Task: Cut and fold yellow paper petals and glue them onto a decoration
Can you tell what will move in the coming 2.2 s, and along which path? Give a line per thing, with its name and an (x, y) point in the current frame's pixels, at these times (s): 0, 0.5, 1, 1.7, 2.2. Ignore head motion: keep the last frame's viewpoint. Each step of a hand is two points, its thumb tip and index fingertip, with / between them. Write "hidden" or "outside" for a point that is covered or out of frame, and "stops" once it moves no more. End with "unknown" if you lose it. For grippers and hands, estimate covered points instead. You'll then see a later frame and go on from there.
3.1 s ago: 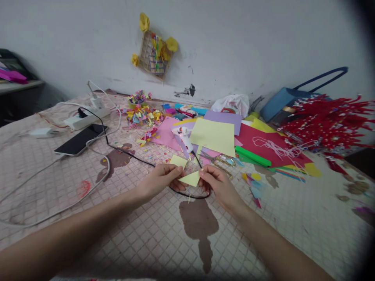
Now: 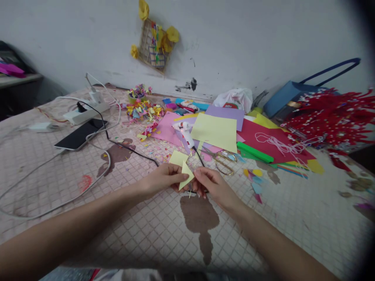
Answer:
left hand: (191, 177)/(188, 186) (193, 180)/(189, 189) (192, 176)/(187, 180) (187, 167)/(182, 172) (193, 179)/(186, 183)
right hand: (195, 172)/(194, 184) (196, 171)/(199, 179) (194, 179)/(197, 187) (197, 172)/(195, 184) (194, 173)/(194, 185)

